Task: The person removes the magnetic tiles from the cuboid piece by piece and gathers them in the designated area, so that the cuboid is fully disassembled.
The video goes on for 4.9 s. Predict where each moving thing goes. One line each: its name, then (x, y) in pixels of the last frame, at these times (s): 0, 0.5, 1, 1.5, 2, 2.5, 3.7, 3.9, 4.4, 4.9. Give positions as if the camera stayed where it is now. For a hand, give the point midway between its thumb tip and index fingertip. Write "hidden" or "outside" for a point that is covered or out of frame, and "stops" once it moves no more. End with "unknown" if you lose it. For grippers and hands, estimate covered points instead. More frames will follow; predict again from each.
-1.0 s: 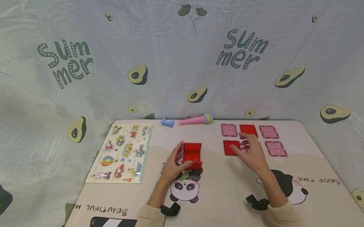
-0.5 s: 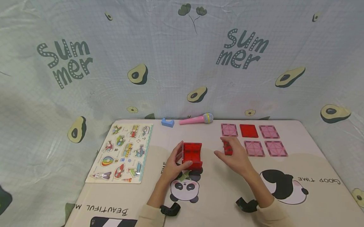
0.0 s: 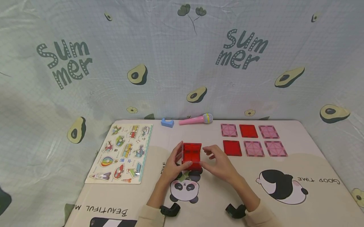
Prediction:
red square magnetic tile: (192, 166) (192, 165) (192, 165) (193, 166) (194, 167) (201, 168) (224, 165) (228, 165) (234, 166) (236, 168)
right hand: (199, 157) (194, 165) (194, 166) (195, 169) (196, 170) (203, 169) (226, 160) (230, 160) (237, 159) (239, 162)

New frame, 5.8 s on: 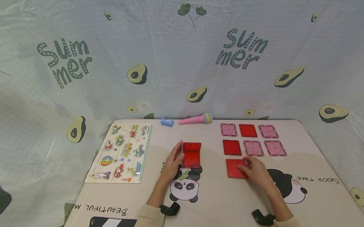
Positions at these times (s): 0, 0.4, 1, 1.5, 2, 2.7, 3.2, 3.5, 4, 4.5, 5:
red square magnetic tile: (192, 147) (192, 147) (192, 147) (192, 147) (192, 147) (192, 147) (192, 147) (193, 147) (193, 145) (195, 142) (200, 140)
right hand: (239, 165) (239, 165) (234, 153) (225, 147) (212, 144) (200, 144) (196, 147) (196, 149) (196, 147) (198, 147) (202, 144)

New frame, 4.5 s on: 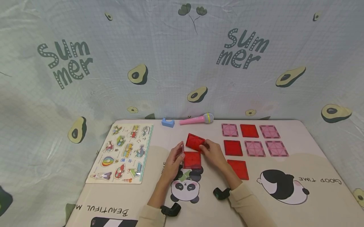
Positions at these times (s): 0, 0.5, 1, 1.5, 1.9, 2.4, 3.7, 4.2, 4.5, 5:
red square magnetic tile: (196, 143) (201, 140) (207, 140) (214, 141) (226, 143) (240, 148) (263, 164) (261, 169) stops
right hand: (199, 147) (203, 144) (210, 143) (217, 144) (229, 145) (244, 148) (269, 162) (267, 166) (265, 168) (265, 171)

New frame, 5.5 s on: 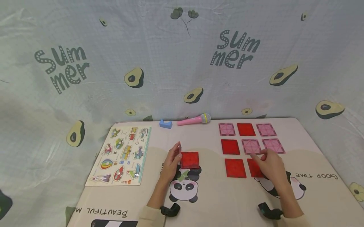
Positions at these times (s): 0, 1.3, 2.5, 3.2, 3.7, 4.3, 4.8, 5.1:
red square magnetic tile: (190, 160) (190, 160) (190, 159) (192, 159) (193, 158) (194, 157) (201, 157) (211, 154)
pink square magnetic tile: (180, 154) (180, 154) (179, 156) (176, 158) (175, 159) (177, 159) (181, 162) (184, 165)
left hand: (178, 149) (178, 148) (176, 149) (169, 150) (168, 153) (169, 154) (174, 157) (177, 160)
right hand: (254, 155) (208, 144) (192, 160) (193, 160) (195, 155) (196, 153) (202, 153) (211, 150)

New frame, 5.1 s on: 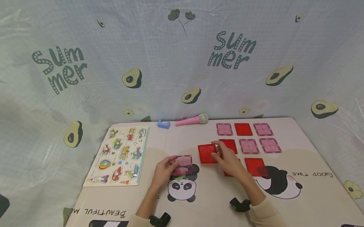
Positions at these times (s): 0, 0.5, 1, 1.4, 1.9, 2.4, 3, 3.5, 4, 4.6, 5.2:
red square magnetic tile: (208, 154) (227, 150) (252, 149) (270, 154) (278, 159) (279, 164) (277, 164) (277, 164) stops
pink square magnetic tile: (182, 165) (189, 171) (201, 182) (211, 192) (218, 193) (225, 194) (233, 195) (235, 195) stops
left hand: (175, 160) (181, 166) (194, 177) (203, 186) (209, 188) (216, 188) (223, 189) (225, 190) (226, 190) (213, 176) (190, 153)
right hand: (209, 149) (229, 146) (258, 146) (277, 150) (286, 155) (287, 159) (279, 162) (280, 163) (280, 162) (267, 146) (246, 139)

